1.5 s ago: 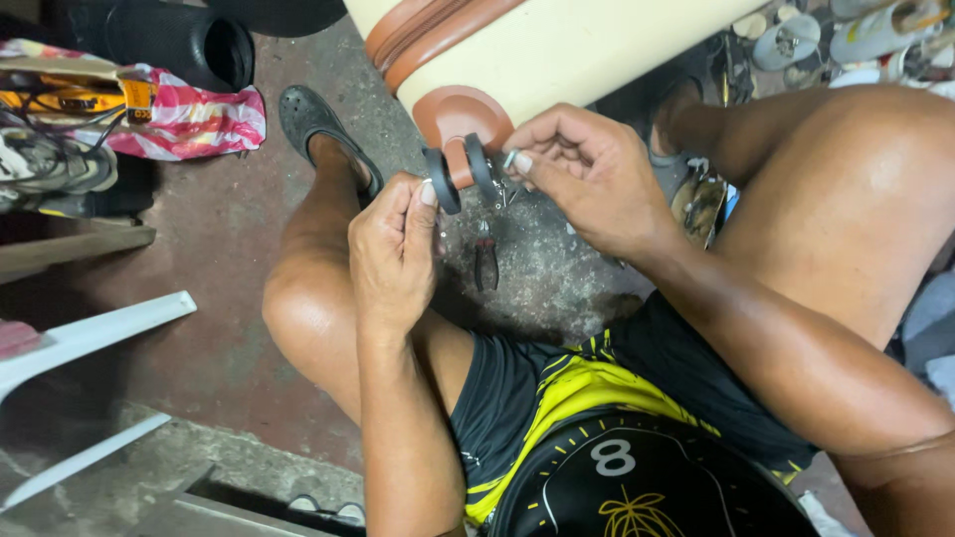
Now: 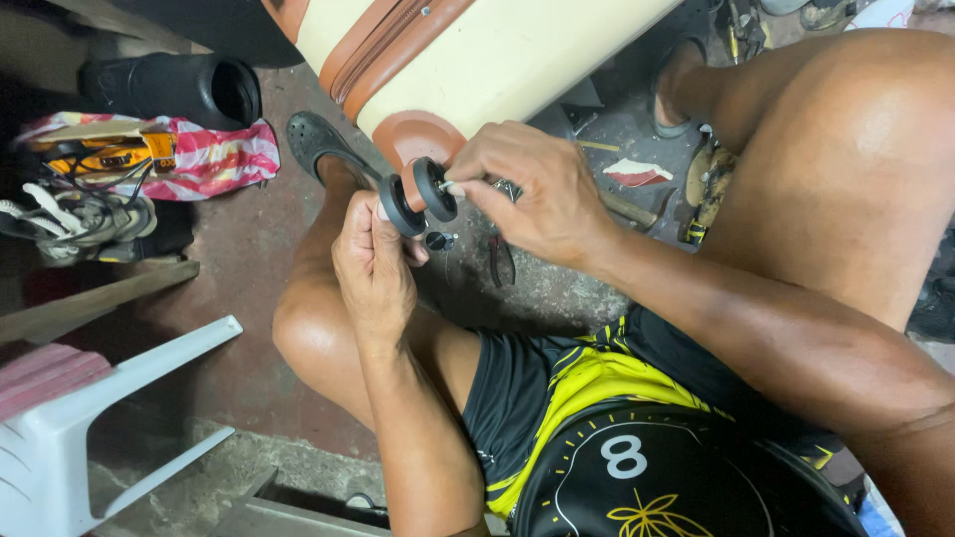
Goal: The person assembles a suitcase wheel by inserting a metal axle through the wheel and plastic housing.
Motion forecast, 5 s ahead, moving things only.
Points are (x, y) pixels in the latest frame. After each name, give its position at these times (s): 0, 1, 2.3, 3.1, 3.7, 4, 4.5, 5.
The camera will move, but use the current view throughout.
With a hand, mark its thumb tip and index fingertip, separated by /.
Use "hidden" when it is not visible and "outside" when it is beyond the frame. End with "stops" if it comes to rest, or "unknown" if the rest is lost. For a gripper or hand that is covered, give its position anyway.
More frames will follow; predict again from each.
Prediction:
black twin caster wheel: (418, 197) (456, 173) (440, 199) (442, 202) (428, 193) (421, 198) (438, 198) (427, 200)
silver hex key: (449, 186) hidden hidden hidden (479, 213) (462, 215) (471, 150) (447, 168)
silver hex key: hidden (382, 226) (386, 243) (398, 233) (399, 211) stops
left hand: (385, 203)/(409, 219) (370, 236)/(373, 222) (382, 247)/(374, 239) (396, 245)/(400, 238) (402, 220)/(410, 219) stops
right hand: (463, 189)/(463, 174) (482, 177)/(489, 166) (487, 165)/(500, 160) (484, 178)/(490, 175) (463, 177)/(465, 180) (487, 234)/(440, 183) (470, 177)/(478, 202) (462, 198)/(437, 138)

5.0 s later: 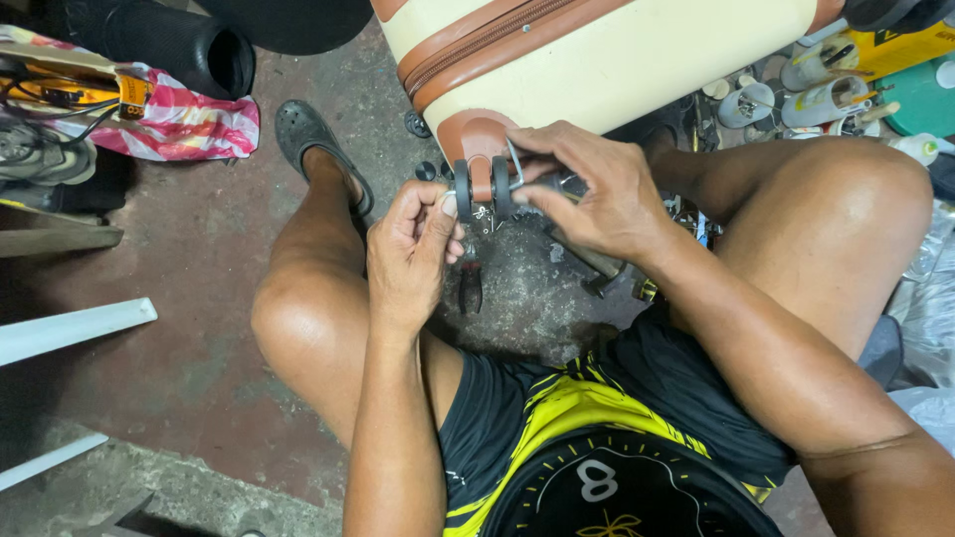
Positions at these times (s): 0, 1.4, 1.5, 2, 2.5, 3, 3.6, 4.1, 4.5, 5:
silver hex key: (515, 163) (520, 213) (521, 200) (515, 155) (510, 146) (519, 173) (533, 169) (507, 179) stops
left hand: (453, 201)/(455, 205) (454, 204)/(461, 211) (455, 204)/(462, 214) (455, 207)/(458, 211) (456, 210)/(457, 223) (448, 197)/(449, 219) (444, 200)/(457, 242) (425, 194)/(443, 232) (421, 192)/(436, 239) (424, 187)/(435, 236)
right hand: (518, 193)/(517, 133) (518, 230)/(512, 179) (518, 210)/(519, 186) (507, 142)/(514, 184) (508, 148)/(519, 179) (509, 192)/(518, 208) (542, 174)/(549, 165) (514, 187)/(515, 171) (511, 189)/(514, 176) (518, 185)/(522, 170)

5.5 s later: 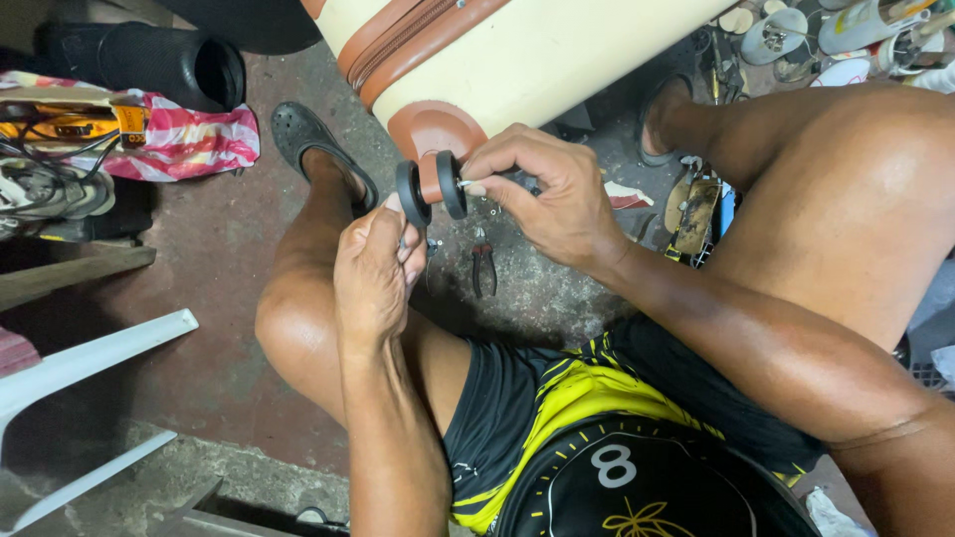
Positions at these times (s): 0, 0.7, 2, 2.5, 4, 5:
black twin caster wheel: (431, 188) (379, 225) (367, 234) (369, 237) (342, 241) (322, 243)
silver hex key: (467, 183) (466, 187) hidden hidden (465, 236) (455, 182)
silver hex key: hidden (399, 200) (418, 203) (424, 212) (409, 208) hidden
left hand: (392, 197)/(402, 235) (402, 205)/(431, 216) (423, 215)/(429, 217) (431, 218)/(433, 208) (382, 181)/(421, 186) (433, 200)/(450, 211)
right hand: (479, 187)/(473, 170) (466, 189)/(471, 181) (484, 153)/(487, 176) (493, 161)/(499, 186) (479, 235)/(476, 237) (489, 161)/(477, 152)

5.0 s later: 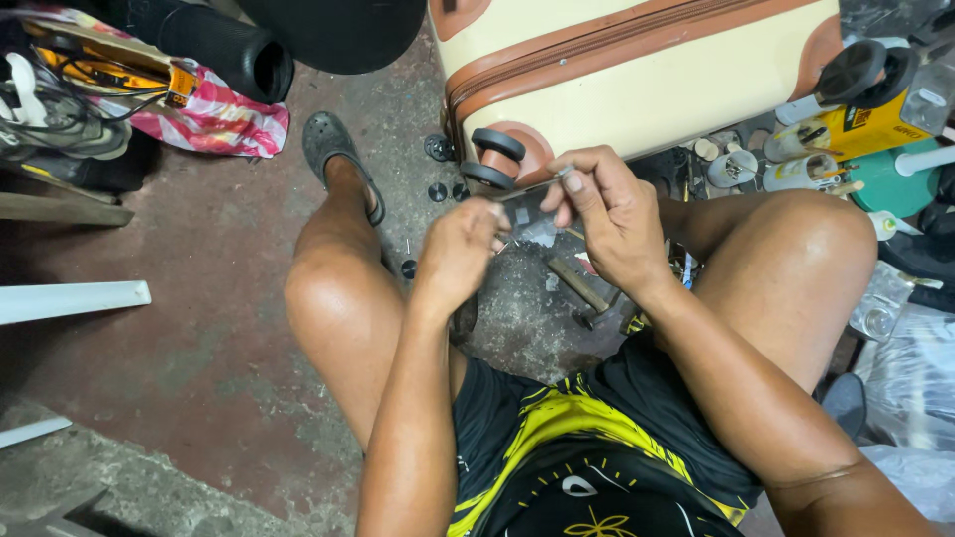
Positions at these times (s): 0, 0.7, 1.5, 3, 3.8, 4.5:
black twin caster wheel: (494, 160) (494, 160) (468, 194) (474, 188) (489, 186) (495, 177)
silver hex key: (534, 185) (547, 190) (561, 170) (565, 166) (563, 170) (538, 185)
silver hex key: hidden (461, 184) (488, 192) (484, 193) (491, 188) (475, 185)
left hand: (488, 205)/(496, 220) (455, 188)/(469, 180) (482, 200)/(485, 194) (482, 201)/(479, 195) (487, 194)/(490, 191) (467, 191)/(474, 197)
right hand: (571, 174)/(557, 167) (560, 189)/(545, 184) (565, 178)/(553, 176) (564, 169)/(555, 166) (565, 173)/(555, 169) (543, 192)/(529, 182)

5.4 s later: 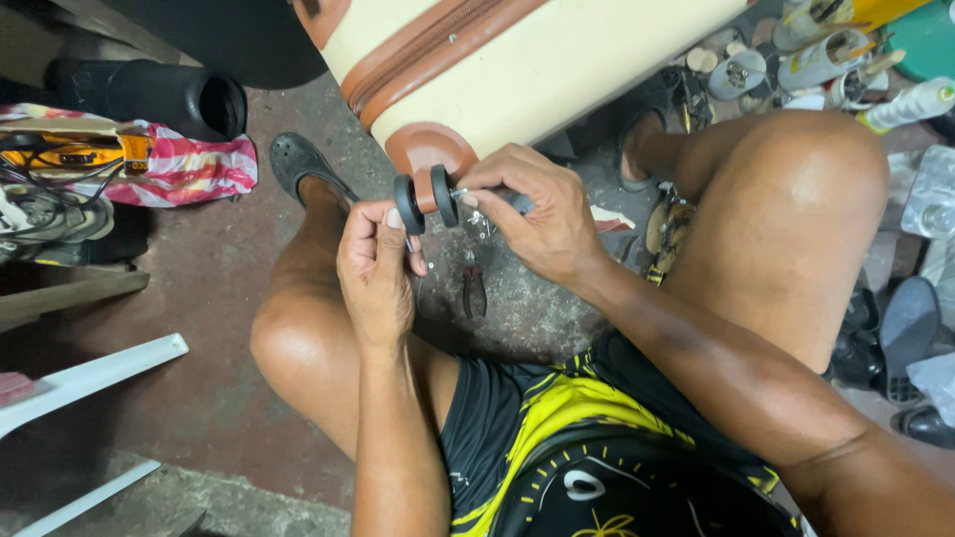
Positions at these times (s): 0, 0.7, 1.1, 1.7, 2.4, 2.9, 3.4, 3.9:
black twin caster wheel: (427, 200) (427, 201) (431, 192) (428, 193) (432, 188) (427, 204) (417, 222) (429, 197)
silver hex key: (460, 192) (459, 193) hidden hidden hidden (482, 174) (497, 192) (509, 206)
silver hex key: (409, 242) hidden hidden hidden hidden (395, 209) (394, 223) (406, 230)
left hand: (394, 211)/(408, 215) (395, 216)/(408, 235) (404, 210)/(420, 232) (402, 205)/(416, 219) (373, 213)/(392, 228) (374, 207)/(410, 199) (373, 206)/(405, 205) (396, 216)/(420, 217)
right hand: (474, 199)/(471, 187) (468, 200)/(465, 192) (473, 182)/(474, 195) (457, 175)/(442, 189) (473, 179)/(475, 210) (496, 173)/(466, 166) (461, 241)/(417, 201) (514, 215)/(498, 223)

